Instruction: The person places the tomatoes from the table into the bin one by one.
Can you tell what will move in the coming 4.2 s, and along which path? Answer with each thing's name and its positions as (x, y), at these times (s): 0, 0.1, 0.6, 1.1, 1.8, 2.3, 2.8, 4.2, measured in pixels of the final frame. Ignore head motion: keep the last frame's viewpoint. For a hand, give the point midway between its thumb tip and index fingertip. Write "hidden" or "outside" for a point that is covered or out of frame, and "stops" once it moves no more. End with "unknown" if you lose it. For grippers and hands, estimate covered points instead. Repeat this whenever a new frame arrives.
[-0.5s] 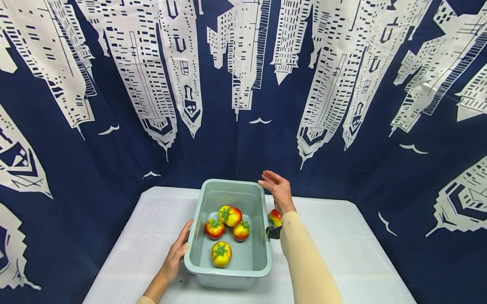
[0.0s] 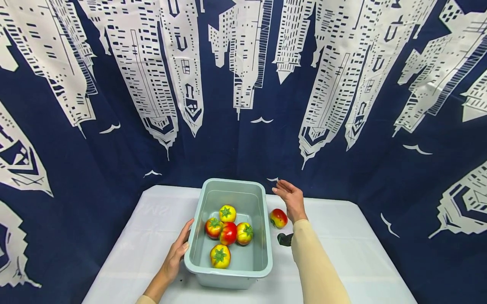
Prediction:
red and yellow tomato: (279, 219) (279, 219) (279, 219) (278, 218) (280, 217) (288, 200) (278, 184) (243, 207)
right hand: (282, 184) (284, 188) (289, 206) (288, 217) (289, 219) (298, 202) (287, 184) (266, 178)

